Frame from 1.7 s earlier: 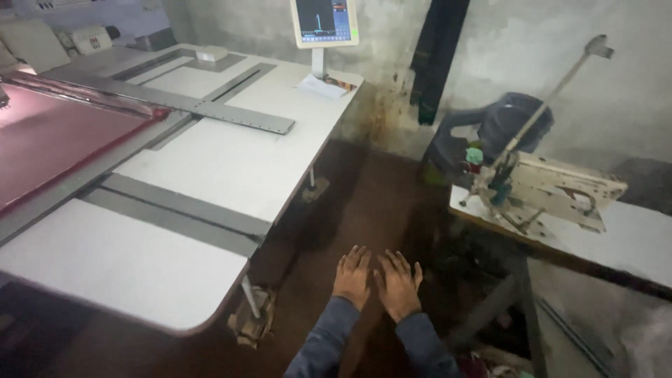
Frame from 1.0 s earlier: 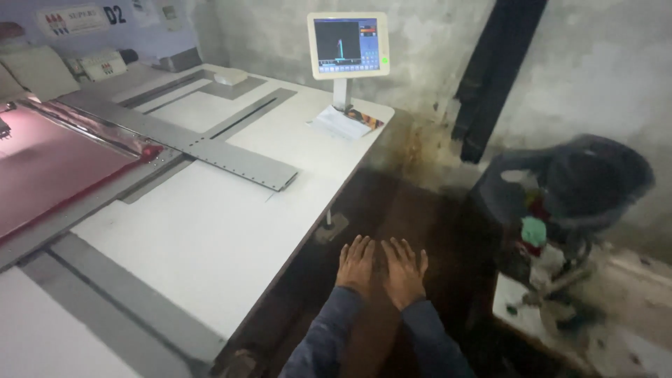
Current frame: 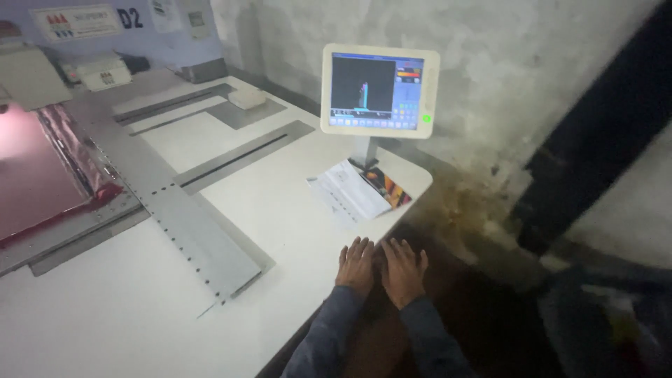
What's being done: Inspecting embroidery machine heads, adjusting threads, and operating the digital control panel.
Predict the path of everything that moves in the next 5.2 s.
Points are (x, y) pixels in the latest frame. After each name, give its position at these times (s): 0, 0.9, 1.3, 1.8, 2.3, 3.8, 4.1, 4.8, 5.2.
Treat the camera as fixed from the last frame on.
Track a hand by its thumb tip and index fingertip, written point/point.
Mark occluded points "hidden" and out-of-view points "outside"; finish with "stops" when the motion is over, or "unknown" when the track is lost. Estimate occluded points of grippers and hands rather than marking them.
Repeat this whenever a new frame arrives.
stapled printed design sheets: (349, 193) (349, 193) (346, 192) (347, 191) (349, 195) (340, 209) (339, 206) (333, 208) (335, 211)
left hand: (365, 270)/(371, 245) (355, 233)/(346, 220) (366, 229)/(353, 210) (365, 223)/(364, 217) (356, 223)/(353, 225) (352, 247)/(348, 240) (329, 238)/(325, 241) (308, 243)/(304, 226) (369, 248)/(344, 226)
right hand: (384, 265)/(384, 243) (369, 216)/(368, 204) (367, 212)/(363, 202) (373, 205)/(373, 198) (372, 201)/(371, 204) (361, 223)/(357, 210) (355, 222)/(349, 212) (356, 221)/(349, 213) (374, 217)/(373, 205)

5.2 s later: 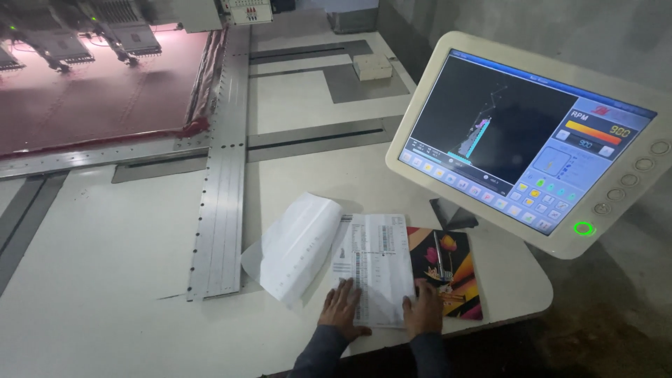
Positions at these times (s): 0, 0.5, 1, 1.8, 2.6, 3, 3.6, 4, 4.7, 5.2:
left hand: (369, 336)/(359, 287) (367, 327)/(362, 289) (376, 326)/(366, 295) (326, 286)/(329, 293) (275, 283)/(257, 270) (375, 336)/(364, 291) (373, 330)/(363, 292) (373, 331)/(363, 290) (383, 339)/(364, 290) (385, 340)/(365, 290)
right hand: (406, 299)/(415, 282) (404, 300)/(415, 292) (400, 290)/(405, 300) (396, 296)/(393, 288) (396, 300)/(393, 289) (396, 301)/(389, 289) (407, 300)/(409, 287) (404, 304)/(414, 296) (401, 305)/(417, 297) (392, 300)/(399, 306)

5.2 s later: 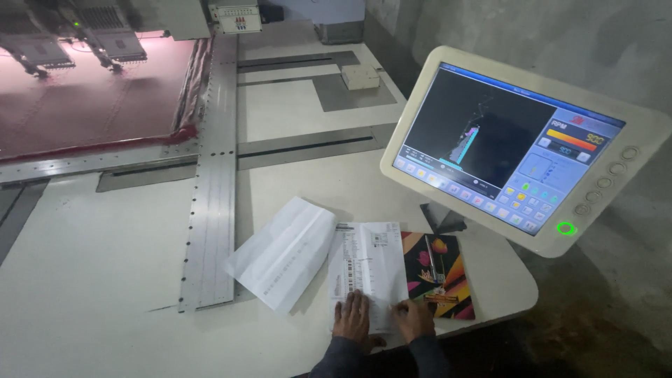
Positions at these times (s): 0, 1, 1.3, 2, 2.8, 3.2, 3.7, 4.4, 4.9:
left hand: (385, 347)/(364, 297) (379, 330)/(369, 300) (391, 338)/(369, 300) (386, 334)/(364, 301) (344, 302)/(344, 297) (280, 295)/(286, 293) (260, 287)/(260, 285) (284, 289)/(258, 295) (324, 290)/(318, 273)
right hand: (390, 306)/(396, 311) (401, 302)/(401, 309) (398, 297)/(405, 302) (386, 305)/(394, 311) (401, 303)/(405, 306) (402, 316)/(406, 305) (408, 317)/(411, 303) (408, 318)/(419, 305) (406, 317)/(418, 302)

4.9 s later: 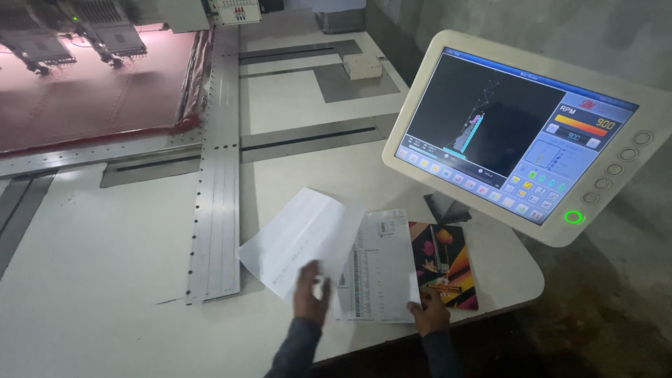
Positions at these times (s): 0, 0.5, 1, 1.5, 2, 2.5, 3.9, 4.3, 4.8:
stapled printed design sheets: (354, 261) (356, 262) (368, 263) (380, 266) (372, 268) (389, 269) (403, 236) stops
left hand: (327, 279)/(320, 263) (362, 313)/(371, 306) (320, 257)/(316, 242) (332, 243)/(334, 243) (326, 238)/(340, 241) (329, 239)/(369, 253) (368, 213)/(372, 215) (359, 210)/(366, 209) (364, 206)/(371, 206)
right hand: (409, 305)/(421, 290) (396, 287)/(398, 287) (411, 281)/(407, 273) (420, 283)/(418, 273) (401, 282)/(406, 276) (415, 291)/(427, 280) (514, 199)/(527, 181) (559, 121)/(581, 103) (530, 174)/(547, 158)

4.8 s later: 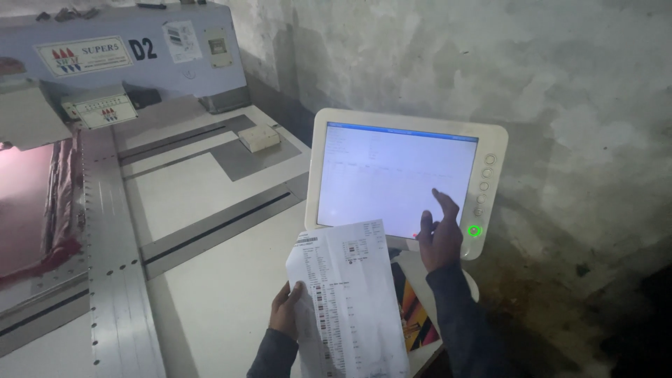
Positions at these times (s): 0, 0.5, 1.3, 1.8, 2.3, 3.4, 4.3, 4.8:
left hand: (300, 284)/(307, 279) (290, 287)/(295, 280) (297, 290)/(301, 280) (298, 289)/(300, 278) (299, 289)/(302, 279) (305, 296)/(304, 288) (304, 299)/(306, 292) (304, 302)/(304, 296)
right hand: (430, 211)/(436, 193) (423, 251)/(427, 235) (419, 261)/(427, 243) (421, 261)/(427, 244) (419, 260)/(427, 244) (461, 265)/(451, 244) stops

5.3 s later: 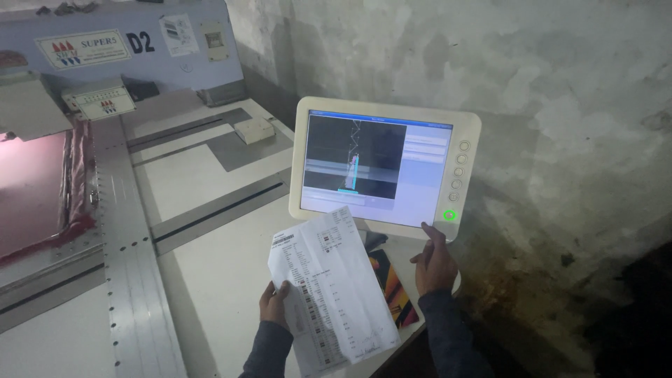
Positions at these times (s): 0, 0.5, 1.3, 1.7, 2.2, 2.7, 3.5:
stapled printed design sheets: (334, 289) (332, 290) (330, 308) (342, 302) (348, 296) (361, 293) (355, 292)
left hand: (287, 284)/(287, 277) (283, 285)/(286, 277) (286, 310)/(281, 305) (308, 305)/(308, 296) (315, 297)/(316, 289) (325, 306)/(303, 294) (350, 332)/(347, 299)
right hand: (431, 242)/(424, 226) (385, 256)/(381, 248) (353, 287)/(354, 278) (358, 282)/(359, 279) (367, 277)/(367, 276) (388, 273)/(387, 254) (359, 298)/(361, 273)

